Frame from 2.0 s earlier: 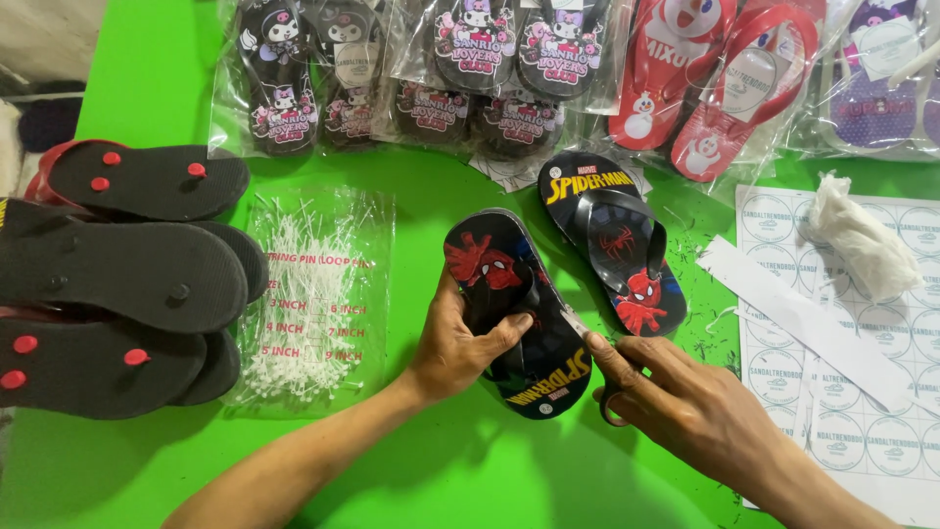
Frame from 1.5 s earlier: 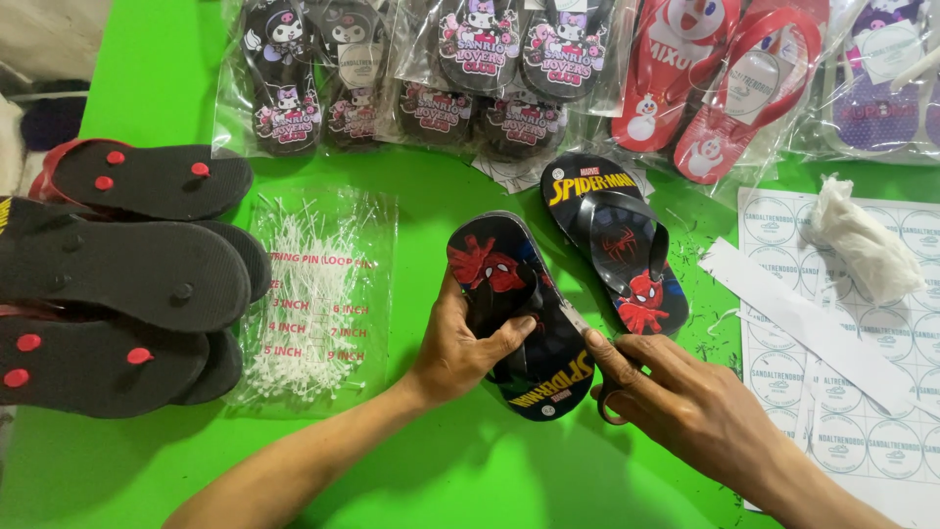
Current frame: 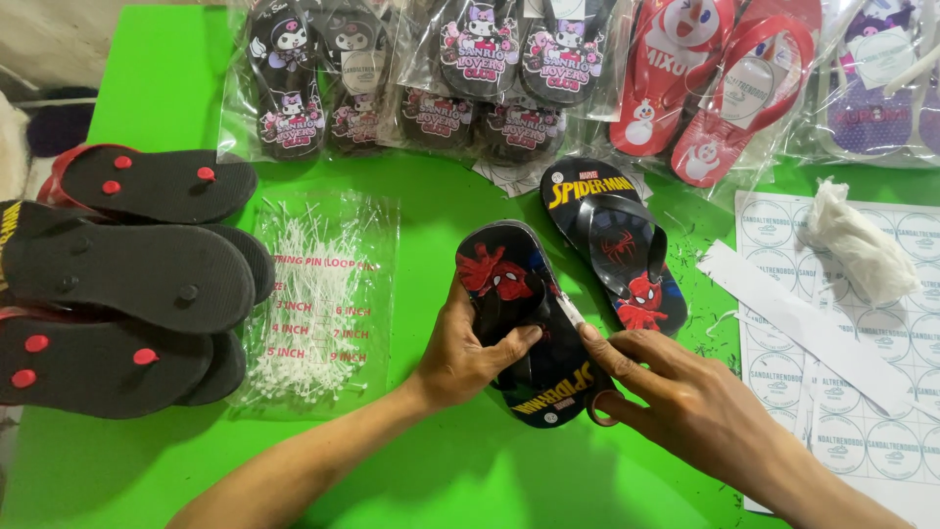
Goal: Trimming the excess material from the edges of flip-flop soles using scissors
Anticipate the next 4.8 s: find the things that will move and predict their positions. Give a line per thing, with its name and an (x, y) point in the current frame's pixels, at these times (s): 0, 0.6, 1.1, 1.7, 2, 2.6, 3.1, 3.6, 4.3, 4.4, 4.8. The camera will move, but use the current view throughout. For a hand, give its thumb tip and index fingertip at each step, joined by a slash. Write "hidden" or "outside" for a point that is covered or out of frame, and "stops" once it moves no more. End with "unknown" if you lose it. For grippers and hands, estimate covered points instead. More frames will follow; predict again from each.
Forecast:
black Spider-Man flip-flop: (526, 325) (525, 325) (525, 326) (529, 332) (530, 333) (530, 335) (534, 338) (540, 347) (554, 376) (551, 370) (523, 360)
black-handled scissors: (593, 354) (594, 349) (594, 347) (594, 344) (594, 344) (596, 346) (595, 340) (611, 351) (618, 356) (619, 359) (643, 375)
left hand: (537, 329)/(514, 265) (537, 330)/(515, 267) (537, 333)/(514, 264) (540, 339)/(521, 271) (542, 341)/(522, 273) (542, 345)/(525, 273) (546, 349)/(528, 275) (546, 363)/(540, 283) (561, 394)/(553, 309) (562, 393)/(548, 299) (519, 395)/(518, 317)
right hand: (596, 404)/(585, 335) (597, 395)/(584, 329) (595, 395)/(581, 326) (594, 394)/(580, 320) (594, 393)/(581, 322) (597, 397)/(583, 326) (594, 388)/(582, 316) (615, 398)/(603, 327) (619, 396)/(612, 335) (619, 402)/(613, 338) (643, 408)/(634, 353)

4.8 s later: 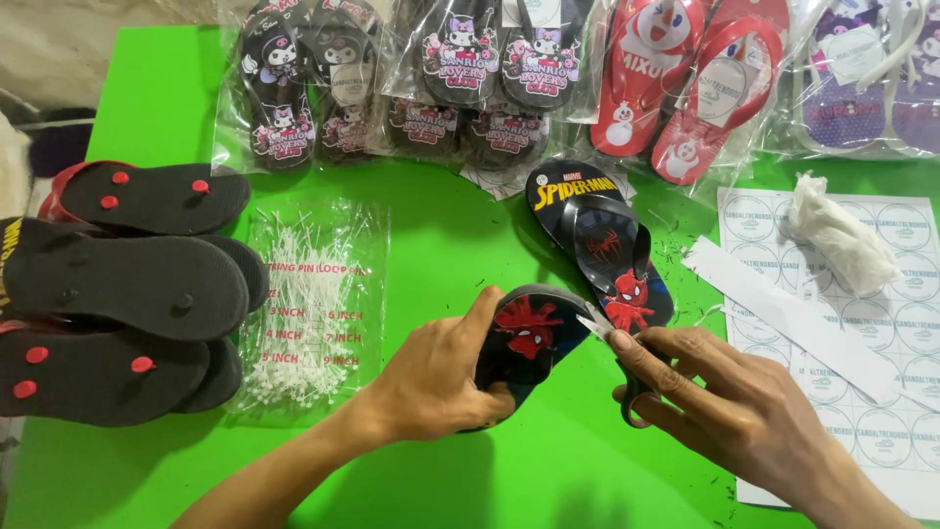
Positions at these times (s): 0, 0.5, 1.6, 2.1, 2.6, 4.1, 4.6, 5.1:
black Spider-Man flip-flop: (511, 357) (496, 361) (481, 372) (484, 375) (488, 377) stops
black-handled scissors: (626, 366) (620, 373) (610, 384) (609, 389) stops
left hand: (508, 391)/(505, 315) (486, 385)/(501, 311) (481, 390)/(496, 331) (486, 393)/(502, 332) (489, 397)/(505, 335) (487, 401)/(506, 346) (486, 396)/(499, 345) (481, 400)/(494, 350)
right hand: (628, 399)/(615, 344) (629, 405)/(606, 355) (619, 411)/(595, 365) (620, 425)/(595, 371) (608, 431)/(593, 367) (632, 441)/(599, 376) (627, 436)/(601, 372) (627, 426)/(597, 372)

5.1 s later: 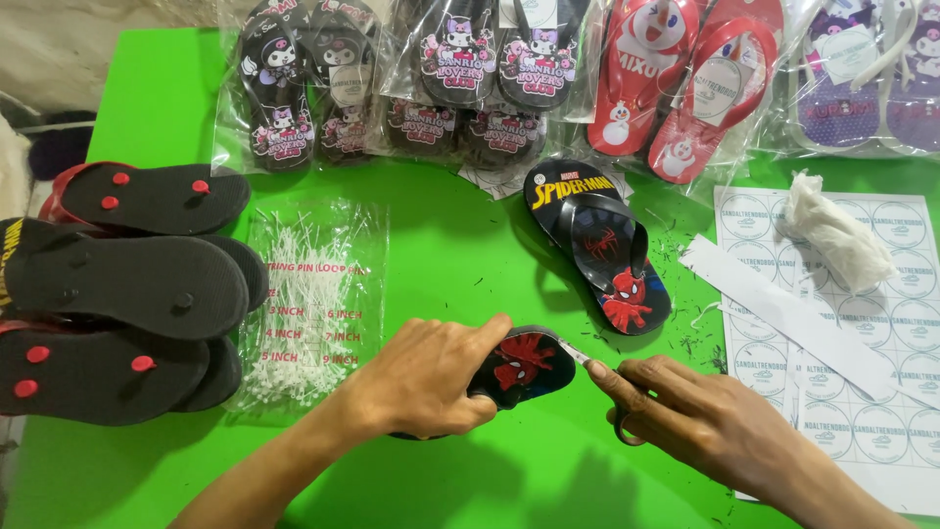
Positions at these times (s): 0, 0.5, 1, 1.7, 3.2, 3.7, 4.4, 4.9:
black Spider-Man flip-flop: (488, 381) (532, 375) (573, 282) (511, 306) stops
black-handled scissors: (613, 389) (612, 358) (721, 312) (618, 373) (610, 364) (608, 365) (602, 365) (596, 361)
left hand: (481, 398)/(493, 348) (510, 409)/(539, 330) (493, 301)/(441, 232) (504, 295)/(457, 251) (517, 302)/(458, 256) stops
right hand: (625, 423)/(595, 368) (597, 394)/(606, 312) (673, 334)/(749, 278) (613, 401)/(604, 346) (629, 396)/(598, 343) (617, 399)/(594, 345) (613, 402)/(591, 347) (605, 399)/(584, 344)

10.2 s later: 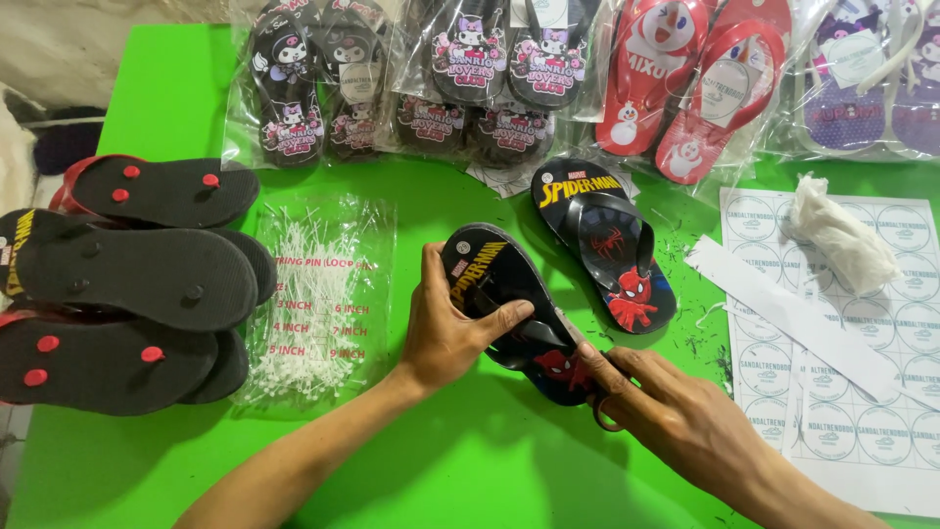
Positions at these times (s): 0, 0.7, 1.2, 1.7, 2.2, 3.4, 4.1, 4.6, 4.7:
black-handled scissors: (596, 367) (599, 358) (618, 375) (614, 371) (608, 370) (616, 373) (622, 372) (620, 368) (632, 360)
left hand: (526, 305)/(469, 265) (530, 309)/(473, 266) (526, 304)/(471, 263) (526, 302)/(469, 262) (525, 302)/(469, 262) (525, 302)/(469, 263) (525, 300)/(469, 262) (522, 300)/(467, 251) (511, 289)/(453, 236)
right hand: (613, 403)/(587, 350) (607, 389)/(587, 342) (628, 409)/(606, 354) (620, 407)/(603, 351) (615, 406)/(597, 350) (622, 408)/(604, 350) (628, 403)/(607, 352) (619, 402)/(607, 340) (629, 395)/(620, 330)

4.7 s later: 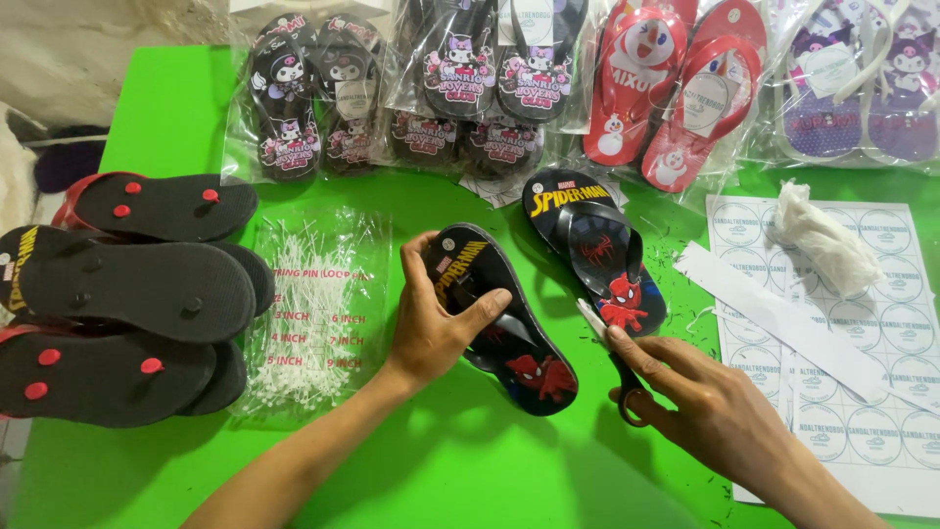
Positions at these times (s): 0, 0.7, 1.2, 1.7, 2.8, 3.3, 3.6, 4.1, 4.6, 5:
black Spider-Man flip-flop: (499, 316) (476, 280) stops
black Spider-Man flip-flop: (595, 251) (595, 251) (595, 251) (595, 251) (620, 265) (517, 294) (510, 298) (521, 299) (530, 283) (531, 288)
black-handled scissors: (623, 363) (621, 408) (696, 413) (689, 345) (726, 328) (641, 389) (630, 405) (637, 394) (646, 379) (645, 381)
left hand: (502, 295)/(446, 244) (603, 410)/(554, 404) (578, 435)/(553, 447) (570, 351)/(583, 299) (569, 262)/(509, 200) (531, 317)/(493, 222) (518, 329)/(527, 302) (537, 299)/(481, 244) (515, 278)/(492, 219) (516, 283)/(498, 226)
right hand: (621, 398)/(610, 333) (633, 432)/(610, 391) (695, 445)/(688, 383) (677, 384)/(692, 301) (700, 329)/(748, 296) (633, 409)/(633, 366) (630, 423)/(621, 381) (631, 411)/(635, 369) (645, 403)/(641, 353) (641, 409)/(637, 358)

